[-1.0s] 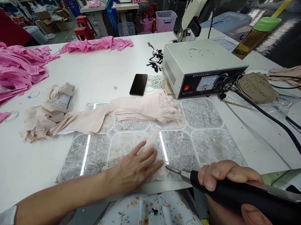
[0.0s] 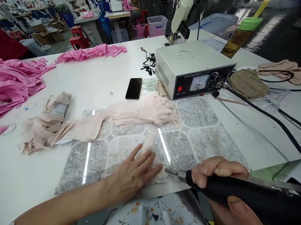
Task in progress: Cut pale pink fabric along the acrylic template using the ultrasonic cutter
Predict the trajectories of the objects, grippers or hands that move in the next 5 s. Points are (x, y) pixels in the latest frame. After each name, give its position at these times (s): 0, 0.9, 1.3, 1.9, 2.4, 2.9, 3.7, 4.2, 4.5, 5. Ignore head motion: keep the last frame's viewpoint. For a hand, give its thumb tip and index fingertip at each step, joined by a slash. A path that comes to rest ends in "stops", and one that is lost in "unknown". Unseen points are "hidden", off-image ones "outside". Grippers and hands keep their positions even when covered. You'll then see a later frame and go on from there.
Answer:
black handheld ultrasonic cutter: (245, 196) (228, 183) (226, 177) (223, 173) (236, 183) (240, 195) (236, 190) (223, 163) (222, 160) (224, 159)
pale pink sheer fabric piece: (148, 167) (148, 167) (148, 167) (148, 167) (147, 171) (142, 176) (140, 179) stops
left hand: (147, 177)/(163, 165) (148, 177)/(162, 165) (148, 176)/(161, 166) (148, 175)/(162, 166) (145, 173)/(159, 165) (145, 169)/(153, 160) (145, 173)/(153, 161) (145, 171)/(153, 158) (146, 172)/(153, 158) (146, 173)/(153, 158)
right hand: (234, 194)/(222, 177) (208, 176)/(204, 168) (203, 169)/(198, 159) (199, 165)/(196, 157) (215, 174)/(208, 163) (214, 183)/(205, 169) (213, 182)/(204, 169) (189, 148)/(193, 139) (188, 146)/(191, 137) (189, 143)/(193, 136)

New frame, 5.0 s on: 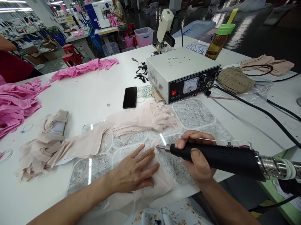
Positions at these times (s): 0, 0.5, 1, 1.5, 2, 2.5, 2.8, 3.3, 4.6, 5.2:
black handheld ultrasonic cutter: (226, 159) (226, 160) (226, 163) (227, 162) (225, 159) (225, 158) (225, 157) (225, 157) (213, 167) (217, 168)
right hand: (191, 147)/(193, 139) (192, 148)/(194, 139) (192, 150)/(193, 140) (193, 150)/(194, 140) (190, 147)/(193, 138) (190, 146)/(193, 138) (191, 145)/(192, 137) (190, 145)/(192, 136) (202, 165)/(195, 155) (197, 161)/(192, 156)

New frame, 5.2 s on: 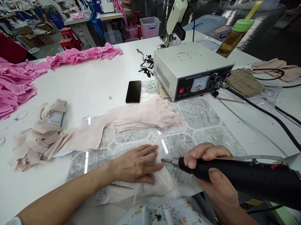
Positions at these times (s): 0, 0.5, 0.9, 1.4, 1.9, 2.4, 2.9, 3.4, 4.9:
black handheld ultrasonic cutter: (238, 176) (247, 162) (237, 161) (234, 158) (235, 157) (235, 155) (235, 155) (233, 158) (225, 168)
right hand: (212, 166)/(207, 160) (208, 148)/(209, 140) (200, 148)/(202, 139) (197, 145)/(200, 138) (198, 143)/(200, 135) (199, 143)/(201, 135) (199, 142)/(200, 135) (203, 146)/(202, 138) (205, 164)/(201, 155)

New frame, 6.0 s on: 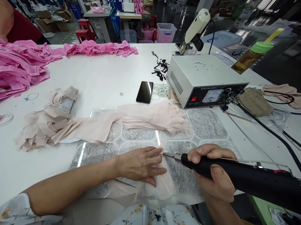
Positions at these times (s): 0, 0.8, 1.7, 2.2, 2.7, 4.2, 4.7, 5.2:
black handheld ultrasonic cutter: (242, 176) (241, 171) (293, 198) (277, 195) (264, 195) stops
pale pink sheer fabric piece: (150, 188) (150, 188) (151, 182) (150, 181) (142, 175) (140, 188) (139, 189) (141, 187)
left hand: (157, 186)/(165, 170) (157, 186)/(165, 170) (145, 177)/(145, 166) (145, 169)/(143, 173) (143, 162)/(144, 158) (145, 150)/(161, 154) stops
right hand: (212, 163)/(211, 158) (211, 157)/(211, 153) (269, 183)/(266, 171) (254, 181)/(262, 168) unknown

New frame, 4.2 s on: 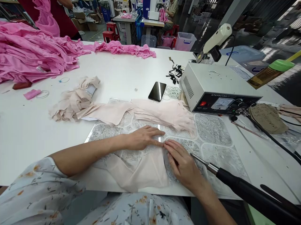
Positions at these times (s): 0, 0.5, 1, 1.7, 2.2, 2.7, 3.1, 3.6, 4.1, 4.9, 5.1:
pale pink sheer fabric piece: (141, 169) (140, 169) (143, 167) (149, 171) (146, 175) (109, 150) (118, 149) (100, 137) stops
pale pink sheer fabric piece: hidden hidden hidden hidden hidden hidden hidden hidden (155, 118) (154, 127) (150, 140)
left hand: (150, 140)/(164, 146) (150, 140)/(164, 146) (148, 138)/(163, 145) (147, 160)/(145, 154) (144, 162)/(144, 162) (101, 134)/(99, 137) (103, 158)/(113, 149) (120, 135)/(126, 134) (157, 118)/(157, 114) (159, 128)/(156, 130) (152, 143)/(150, 146)
right hand: (171, 154)/(163, 145) (165, 167)/(158, 160) (175, 173)/(169, 169) (176, 176)/(169, 170) (157, 153)/(156, 154) (130, 135)/(131, 136) (142, 141)/(137, 136) (159, 152)/(153, 148) unknown

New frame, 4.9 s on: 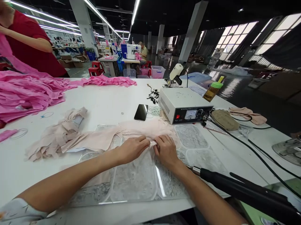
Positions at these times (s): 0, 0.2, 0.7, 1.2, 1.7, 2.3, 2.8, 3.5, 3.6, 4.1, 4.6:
black handheld ultrasonic cutter: (242, 191) (242, 191) (242, 191) (248, 188) (238, 178) (229, 170) (227, 168) (224, 165) (224, 164) (222, 163) (221, 162)
pale pink sheer fabric piece: (143, 146) (142, 159) (142, 176) stops
left hand: (147, 145)/(146, 148) (144, 161)/(142, 165) (150, 176)/(156, 175) (161, 173)/(168, 172) (161, 176)/(167, 174) stops
right hand: (156, 145)/(153, 142) (166, 156)/(158, 152) (199, 187)/(191, 180) (232, 178)/(229, 164) (239, 175)/(228, 162) (229, 169)/(219, 159) (225, 168)/(216, 160) (218, 164)/(212, 159) (217, 163)/(211, 160) (214, 161)/(208, 156) (213, 160)/(208, 156)

